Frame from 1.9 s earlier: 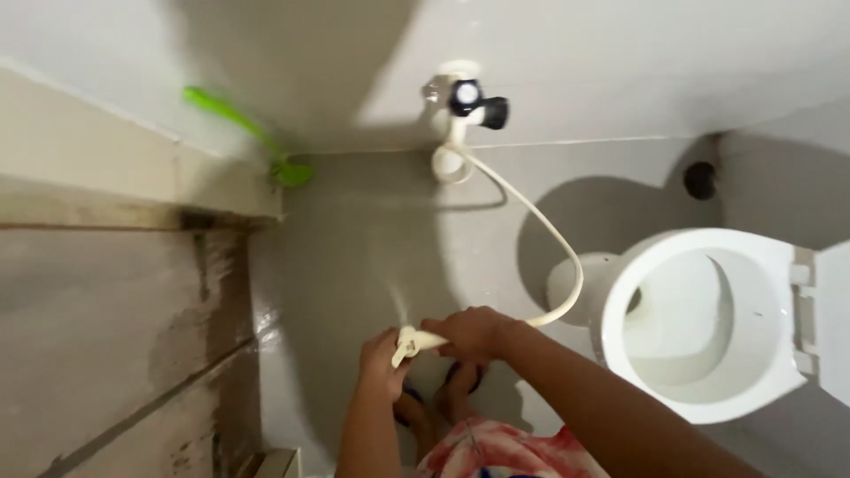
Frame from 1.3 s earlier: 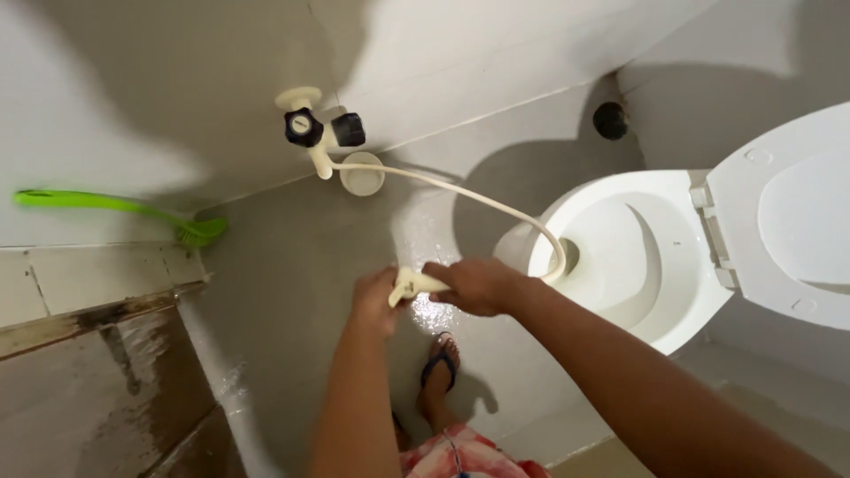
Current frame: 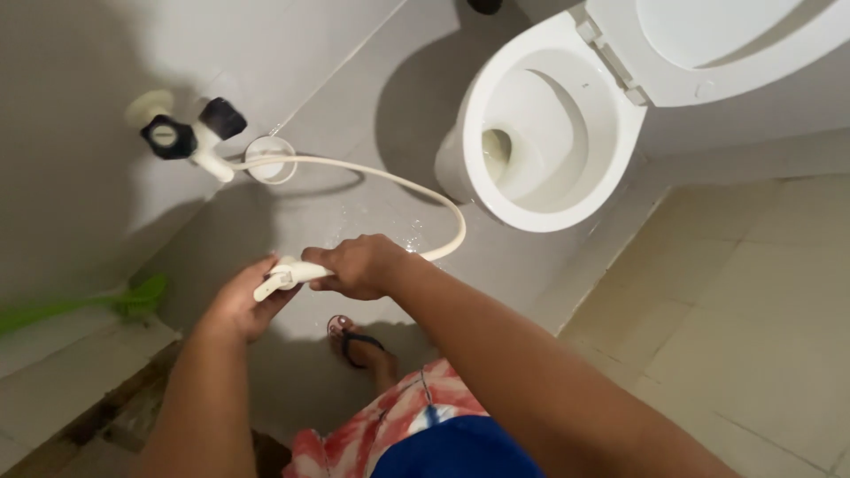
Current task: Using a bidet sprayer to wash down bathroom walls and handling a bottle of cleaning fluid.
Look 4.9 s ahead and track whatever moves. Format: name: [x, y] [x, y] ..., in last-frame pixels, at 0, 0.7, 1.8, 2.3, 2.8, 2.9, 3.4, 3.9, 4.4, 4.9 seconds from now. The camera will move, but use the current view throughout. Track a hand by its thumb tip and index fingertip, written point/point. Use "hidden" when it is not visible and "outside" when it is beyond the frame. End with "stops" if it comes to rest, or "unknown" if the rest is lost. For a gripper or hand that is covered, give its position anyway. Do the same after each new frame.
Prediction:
white bidet sprayer with hose: [300, 272] [354, 313] [399, 322] [375, 298] [369, 301] [359, 301] [332, 310] [327, 298] [378, 298] [373, 308]
left hand: [272, 253]/[285, 261] [338, 298]/[326, 293] [388, 310]/[392, 314] [367, 287]/[368, 287] [359, 288]/[357, 284] [347, 291]/[340, 286] [311, 300]/[312, 300] [307, 286]/[307, 266] [368, 304]/[364, 279] [374, 340]/[368, 283]
right hand: [311, 289]/[309, 265] [367, 328]/[357, 297] [410, 336]/[411, 314] [389, 315]/[388, 288] [383, 314]/[377, 286] [373, 316]/[365, 289] [342, 324]/[330, 299] [335, 312]/[329, 285] [374, 322]/[369, 297] [374, 324]/[379, 310]

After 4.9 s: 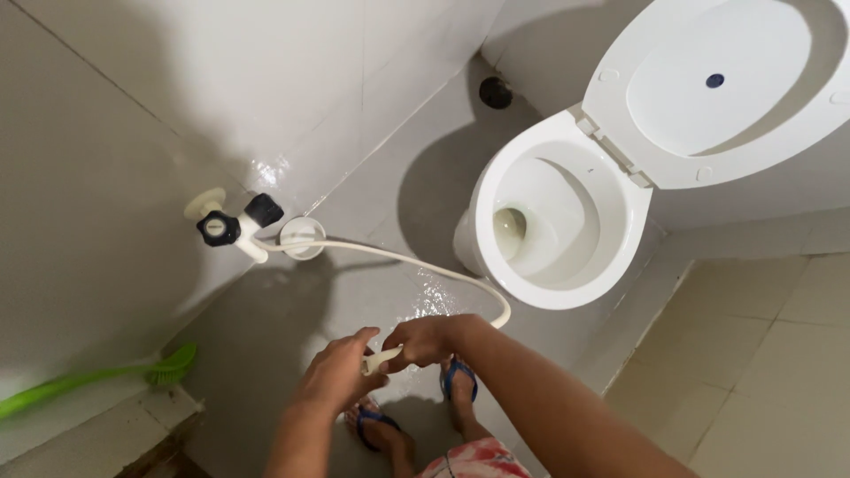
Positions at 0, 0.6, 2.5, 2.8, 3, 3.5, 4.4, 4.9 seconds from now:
white bidet sprayer with hose: [382, 357] [369, 351] [399, 300] [390, 308] [389, 302] [390, 291] [365, 266] [306, 401]
left hand: [384, 388]/[377, 333] [372, 360]/[368, 345] [375, 316]/[369, 309] [362, 320]/[357, 301] [355, 316]/[354, 297] [359, 309]/[355, 302] [347, 305]/[342, 251] [297, 417]/[291, 382]
right hand: [384, 372]/[388, 359] [367, 366]/[378, 347] unknown

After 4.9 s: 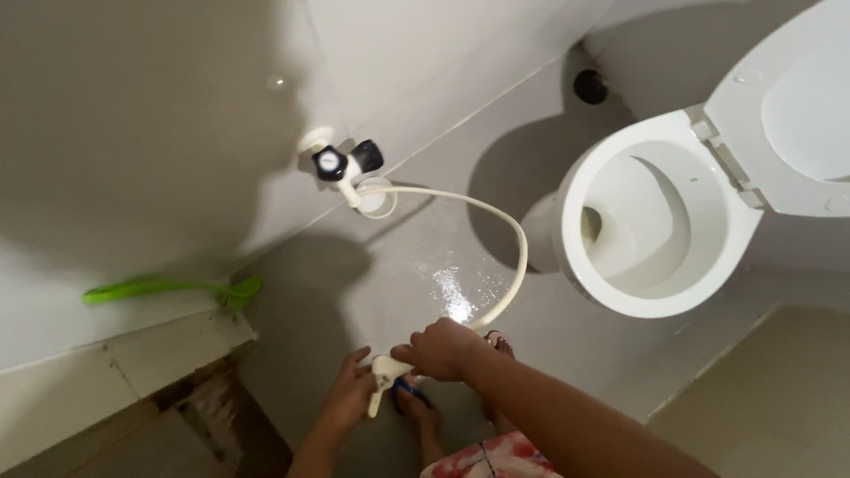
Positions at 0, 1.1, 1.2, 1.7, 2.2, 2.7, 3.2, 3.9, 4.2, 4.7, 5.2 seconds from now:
white bidet sprayer with hose: [392, 368] [468, 354] [474, 358] [517, 392] [575, 388] [616, 351] [641, 322] [586, 284] [613, 363] [711, 332] [807, 286]
left hand: [376, 380]/[371, 347] [448, 322]/[446, 323] [466, 327]/[459, 327] [504, 360]/[492, 346] [574, 356]/[556, 351] [649, 356]/[654, 313] [641, 315]/[650, 285] [597, 239]/[585, 252] [622, 346]/[602, 347] [739, 361]/[719, 337] [823, 306]/[779, 302]
right hand: [414, 377]/[408, 355] [491, 370]/[485, 338] [489, 373]/[491, 345] [535, 403]/[541, 391] [596, 392]/[595, 381] [619, 360]/[601, 349] [644, 323]/[640, 317] [586, 309]/[594, 293] [621, 380]/[611, 383] [687, 369]/[706, 355] [785, 333]/[815, 318]

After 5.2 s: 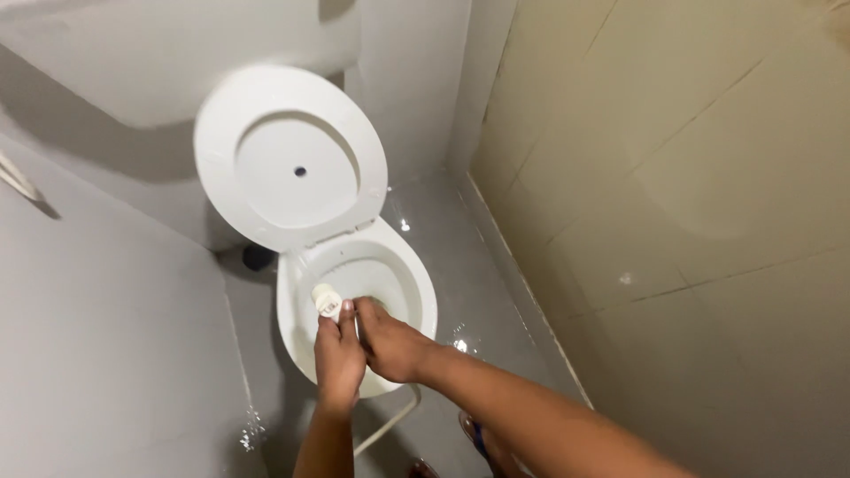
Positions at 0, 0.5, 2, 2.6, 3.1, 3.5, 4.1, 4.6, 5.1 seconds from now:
white bidet sprayer with hose: [331, 307] [283, 313] [210, 294] [323, 275] [223, 339] [217, 288] [313, 227] [225, 229] [227, 231]
left hand: [346, 302]/[350, 305] [289, 296]/[307, 316] [223, 289]/[254, 310] [348, 275]/[356, 281] [241, 327]/[268, 344] [238, 282]/[274, 324] [322, 224]/[343, 246] [230, 225]/[258, 242] [227, 224]/[257, 237]
right hand: [358, 345]/[357, 305] [316, 349]/[318, 297] [272, 378]/[271, 340] [377, 356]/[365, 324] [282, 412]/[292, 393] [267, 365]/[272, 345] [350, 301]/[357, 286] [280, 305]/[287, 282] [277, 302]/[285, 279]

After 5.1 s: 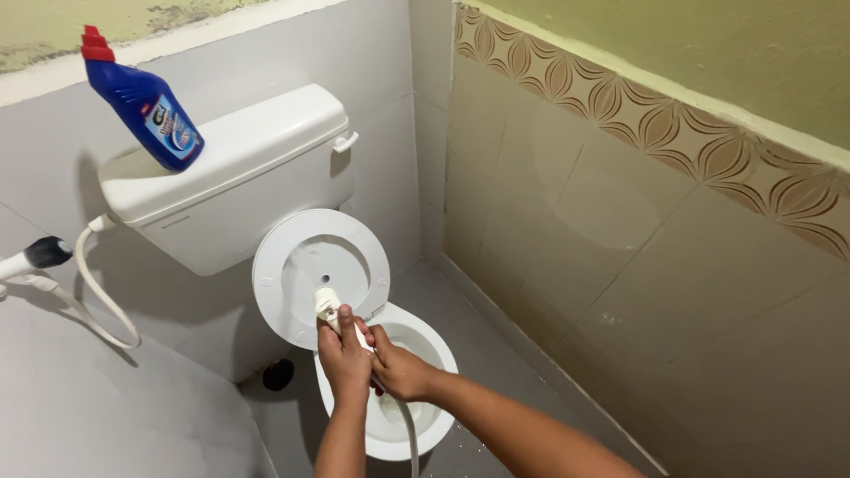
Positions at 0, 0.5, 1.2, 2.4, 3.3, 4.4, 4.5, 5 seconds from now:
white bidet sprayer with hose: [331, 312] [311, 334] [402, 332] [586, 343] [521, 235] [475, 273] [469, 280] [496, 303]
left hand: [341, 305]/[349, 313] [322, 322]/[335, 333] [409, 321]/[417, 340] [591, 333]/[596, 352] [535, 238]/[536, 246] [494, 282]/[487, 292] [492, 286]/[486, 294] [525, 318]/[510, 309]
right hand: [365, 352]/[362, 340] [346, 366]/[348, 356] [412, 373]/[420, 371] [594, 388]/[596, 380] [536, 291]/[541, 267] [483, 321]/[490, 289] [484, 327]/[485, 297] [505, 365]/[520, 313]

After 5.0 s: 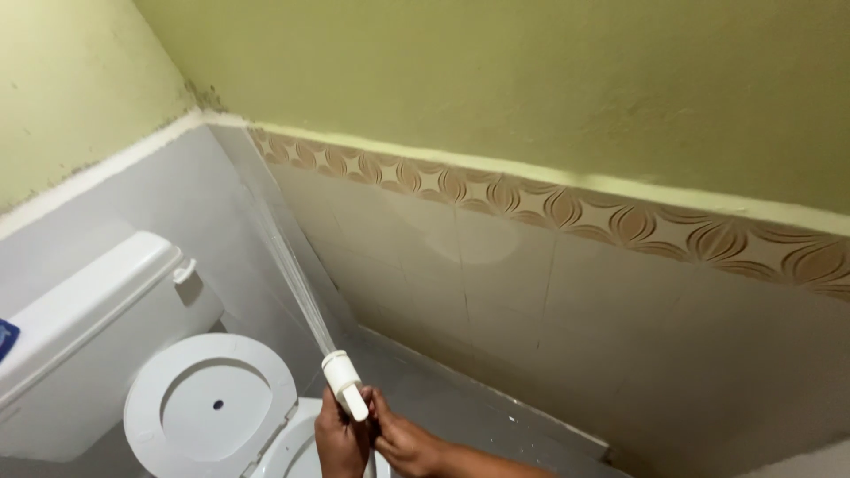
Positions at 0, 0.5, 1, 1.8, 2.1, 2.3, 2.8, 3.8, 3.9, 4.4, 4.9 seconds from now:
white bidet sprayer with hose: [345, 385] [345, 399] [295, 398] [300, 437] outside outside [304, 446] [459, 370] [439, 368] [472, 363] [446, 394]
left hand: [365, 391]/[357, 386] [363, 395]/[365, 401] [317, 401]/[310, 398] [320, 437]/[320, 440] [265, 476]/[261, 476] outside [317, 449]/[322, 451] [483, 372]/[481, 395] [465, 367]/[462, 386] [492, 365]/[488, 383] [475, 396]/[471, 416]

